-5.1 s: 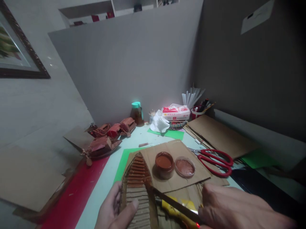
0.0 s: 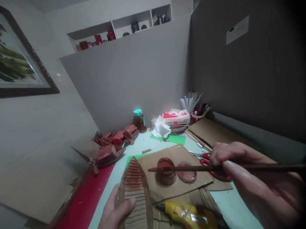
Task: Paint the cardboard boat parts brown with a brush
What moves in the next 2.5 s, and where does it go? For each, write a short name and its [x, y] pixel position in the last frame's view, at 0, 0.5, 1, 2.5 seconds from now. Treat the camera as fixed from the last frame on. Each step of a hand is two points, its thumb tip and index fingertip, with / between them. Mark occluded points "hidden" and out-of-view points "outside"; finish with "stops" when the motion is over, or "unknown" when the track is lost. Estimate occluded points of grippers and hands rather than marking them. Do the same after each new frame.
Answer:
half-painted cardboard boat hull: [135, 197] [127, 200] [134, 205] [126, 183]
long dark paintbrush: [225, 168] [234, 160] [248, 156] [292, 128]
left hand: [134, 193]/[130, 179] [129, 192]/[122, 176] [133, 193]/[123, 179] [114, 153]/[117, 143]
right hand: [222, 161]/[217, 163] [223, 153]/[218, 157] [224, 150]/[220, 160] [266, 119]/[255, 125]

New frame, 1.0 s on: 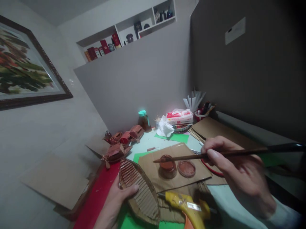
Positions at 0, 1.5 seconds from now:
half-painted cardboard boat hull: [139, 192] [133, 175]
long dark paintbrush: [227, 153] [264, 130]
left hand: [138, 183]/[131, 172] [122, 150]/[124, 142]
right hand: [208, 148]/[207, 156] [244, 122]/[237, 127]

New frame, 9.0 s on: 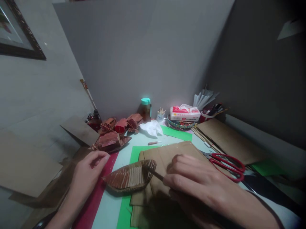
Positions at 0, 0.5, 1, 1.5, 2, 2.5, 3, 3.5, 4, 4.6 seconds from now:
half-painted cardboard boat hull: [130, 177] [134, 176] [136, 179] [145, 178] [150, 174] [154, 161] [147, 184] stops
long dark paintbrush: [170, 183] [179, 186] [188, 185] [208, 190] [205, 166] outside outside [264, 155] [254, 147] [271, 146]
left hand: [109, 156]/[108, 159] [133, 155]/[134, 160] [138, 162]/[136, 166] [151, 179]/[147, 193] [153, 184]/[156, 194] [164, 176]/[165, 184] [134, 159]/[127, 165] [118, 170]/[121, 176] [122, 158]/[122, 163] [153, 129]/[150, 126]
right hand: [175, 191]/[168, 197] [188, 193]/[175, 194] [202, 190]/[188, 201] [207, 193]/[195, 192] [195, 168]/[181, 163] outside/[299, 145] [304, 156]/[297, 160] [243, 153]/[243, 163] [246, 143]/[240, 152] [255, 140]/[251, 150]

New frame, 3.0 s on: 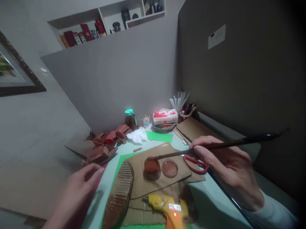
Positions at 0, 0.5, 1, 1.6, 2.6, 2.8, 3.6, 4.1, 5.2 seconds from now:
long dark paintbrush: [210, 147] [172, 150] [175, 145] [184, 142] [180, 145] [184, 142] [140, 187] [140, 189] [131, 184]
crumpled white tissue: [138, 135] [138, 135] [138, 135] [139, 135] [93, 173] [95, 190] [103, 201] [103, 203] [106, 200]
left hand: [103, 167]/[102, 173] [101, 179]/[105, 184] [104, 168]/[107, 172] [137, 137]/[135, 135] [86, 166]/[89, 163] [90, 180]/[96, 177] [105, 186]/[113, 184] [107, 184]/[115, 183] [108, 185]/[115, 183]
right hand: [194, 147]/[190, 150] [163, 151]/[163, 158] [170, 142]/[170, 149] [176, 139]/[176, 147] [173, 141]/[176, 147] [181, 137]/[182, 143] [132, 183]/[129, 181] [132, 185]/[128, 182] [127, 184]/[127, 185]

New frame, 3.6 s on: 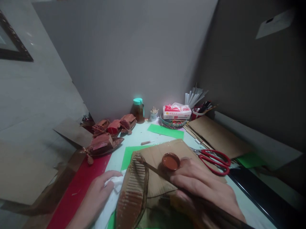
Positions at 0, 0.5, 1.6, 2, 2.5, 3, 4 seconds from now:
long dark paintbrush: [191, 194] [186, 195] [174, 188] [169, 191] [169, 189] [168, 194] [184, 205]
crumpled white tissue: [111, 197] [112, 200] [115, 197] [115, 196] [115, 196] [115, 197] [109, 189]
left hand: [116, 181]/[122, 178] [119, 180]/[124, 177] [120, 180]/[125, 178] [119, 180]/[125, 178] [119, 180]/[126, 178] [119, 182]/[125, 179] [112, 171]/[111, 177]
right hand: [175, 187]/[170, 184] [170, 188]/[165, 184] [170, 189]/[166, 188] [164, 193]/[161, 192] [174, 190]/[166, 192] [175, 204]/[161, 196] outside/[179, 211]

